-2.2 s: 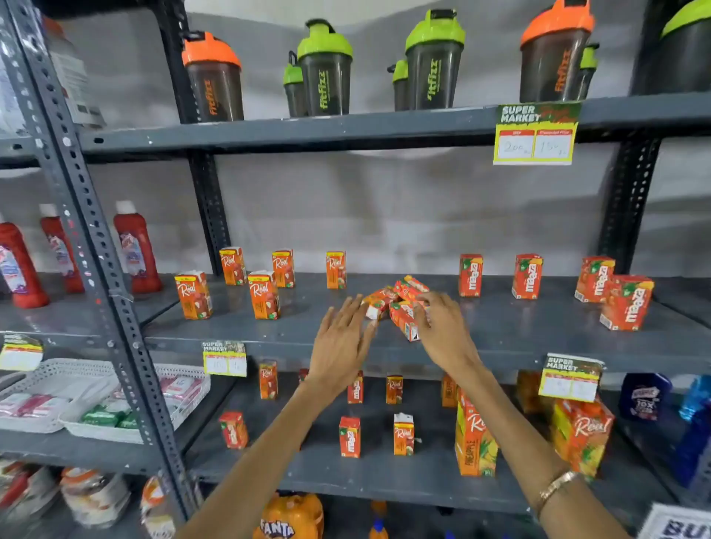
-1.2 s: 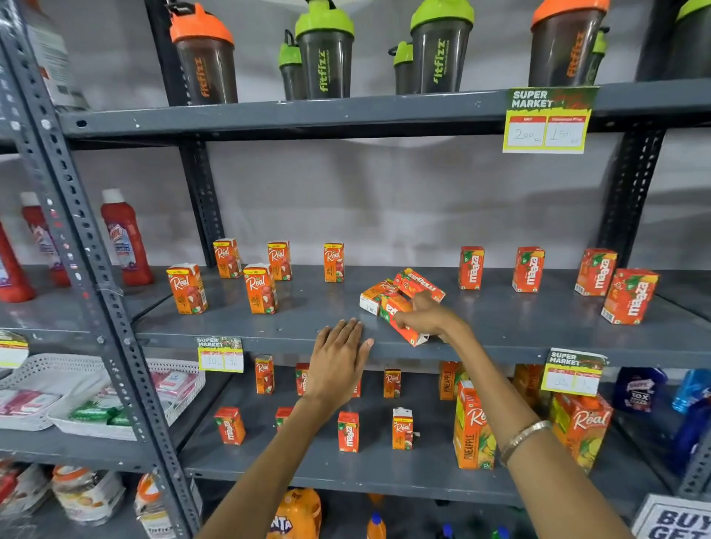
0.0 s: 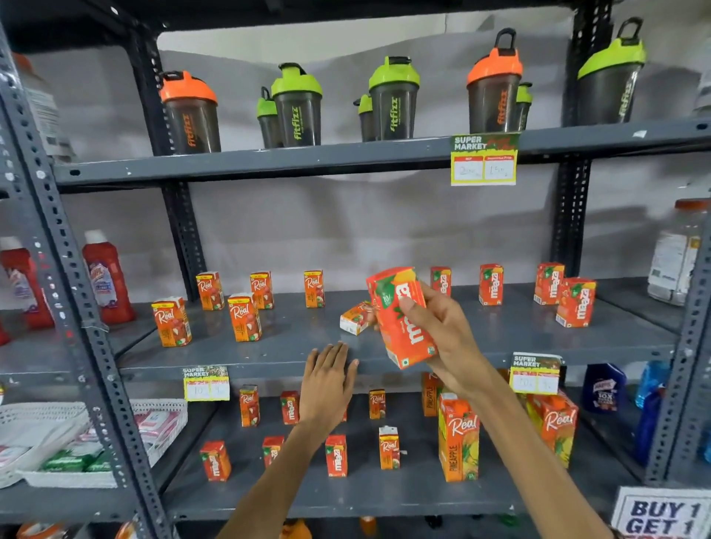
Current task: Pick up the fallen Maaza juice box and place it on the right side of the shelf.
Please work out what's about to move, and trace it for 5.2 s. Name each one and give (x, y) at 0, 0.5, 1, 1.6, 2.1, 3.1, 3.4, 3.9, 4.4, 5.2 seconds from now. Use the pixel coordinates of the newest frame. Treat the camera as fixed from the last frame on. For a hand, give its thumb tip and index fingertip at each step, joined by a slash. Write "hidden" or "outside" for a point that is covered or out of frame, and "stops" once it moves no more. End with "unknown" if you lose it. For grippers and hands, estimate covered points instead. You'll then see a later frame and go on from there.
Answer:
red Maaza juice box: (402, 317) (505, 315) (513, 311) stops
red Maaza juice box: (392, 306) (392, 306) (392, 306) (392, 306) (392, 308) (395, 279) (395, 278) (444, 319) (460, 311) (461, 311)
left hand: (352, 361)/(345, 347) (407, 356)/(398, 345) (408, 357)/(399, 345) (379, 357)/(368, 346) (341, 356)/(334, 342) (341, 357)/(334, 347) (340, 357)/(333, 347) (339, 358)/(333, 346) (340, 357)/(333, 347) (318, 358)/(305, 343)
right hand: (400, 299)/(390, 284) (506, 313)/(500, 301) (516, 308)/(511, 297) (485, 311)/(478, 314) (403, 302)/(408, 301) (411, 259)/(386, 265) (408, 252)/(376, 260) (443, 312)/(439, 301) (458, 307)/(458, 297) (370, 297)/(384, 315)

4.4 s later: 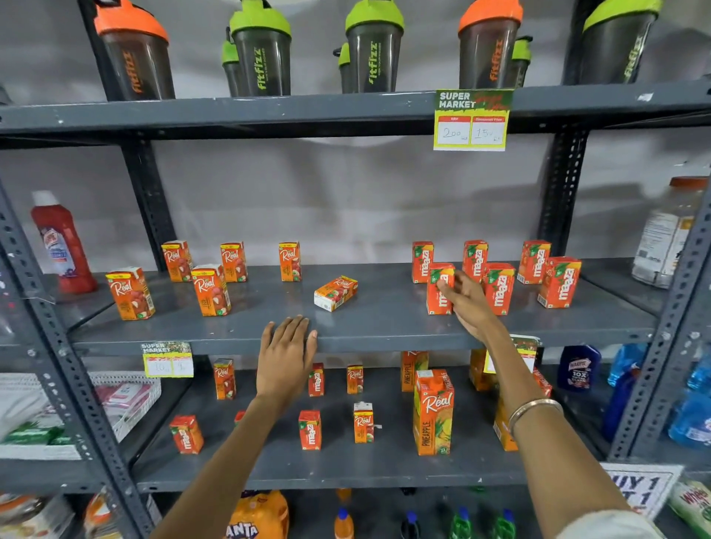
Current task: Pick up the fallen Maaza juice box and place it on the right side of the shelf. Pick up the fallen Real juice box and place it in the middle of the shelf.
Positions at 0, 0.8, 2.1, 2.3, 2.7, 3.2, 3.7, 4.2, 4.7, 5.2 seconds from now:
orange Real apple juice box: (336, 293) (335, 293) (314, 249) (302, 254) (287, 282) (281, 290) (277, 289) (276, 289) stops
left hand: (310, 335)/(304, 324) (286, 335)/(275, 319) (278, 339)/(272, 323) (277, 339)/(272, 325) (281, 343)/(273, 324) (281, 343)/(273, 324) (256, 331)/(251, 311) (208, 323)/(206, 300) (202, 315)/(206, 299) (203, 314)/(204, 300)
right hand: (437, 285)/(438, 274) (345, 272)/(361, 291) (327, 216)/(278, 226) (310, 222)/(270, 229) (278, 276)/(283, 260) (275, 287)/(284, 271) (281, 314)/(300, 282) (272, 315)/(286, 296) stops

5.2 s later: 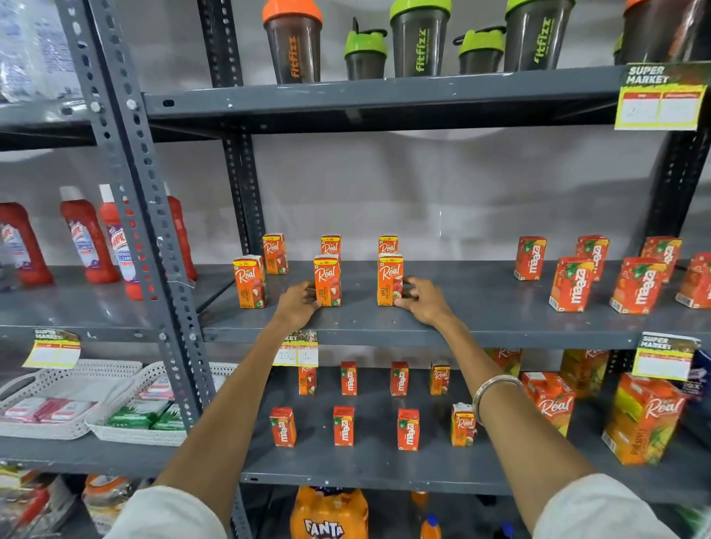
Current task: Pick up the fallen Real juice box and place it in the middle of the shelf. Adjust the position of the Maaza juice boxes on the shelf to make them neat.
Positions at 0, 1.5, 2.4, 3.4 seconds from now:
red Maaza juice box: (571, 283) (570, 284) (558, 282) (554, 280)
orange Real apple juice box: (328, 281) (350, 280) stops
left hand: (321, 304)/(317, 290) (595, 307)/(560, 281) (579, 300)/(554, 282) (568, 297)/(547, 279)
right hand: (393, 303)/(398, 286) (639, 307)/(667, 277) (637, 306)/(633, 285) (641, 305)/(635, 282)

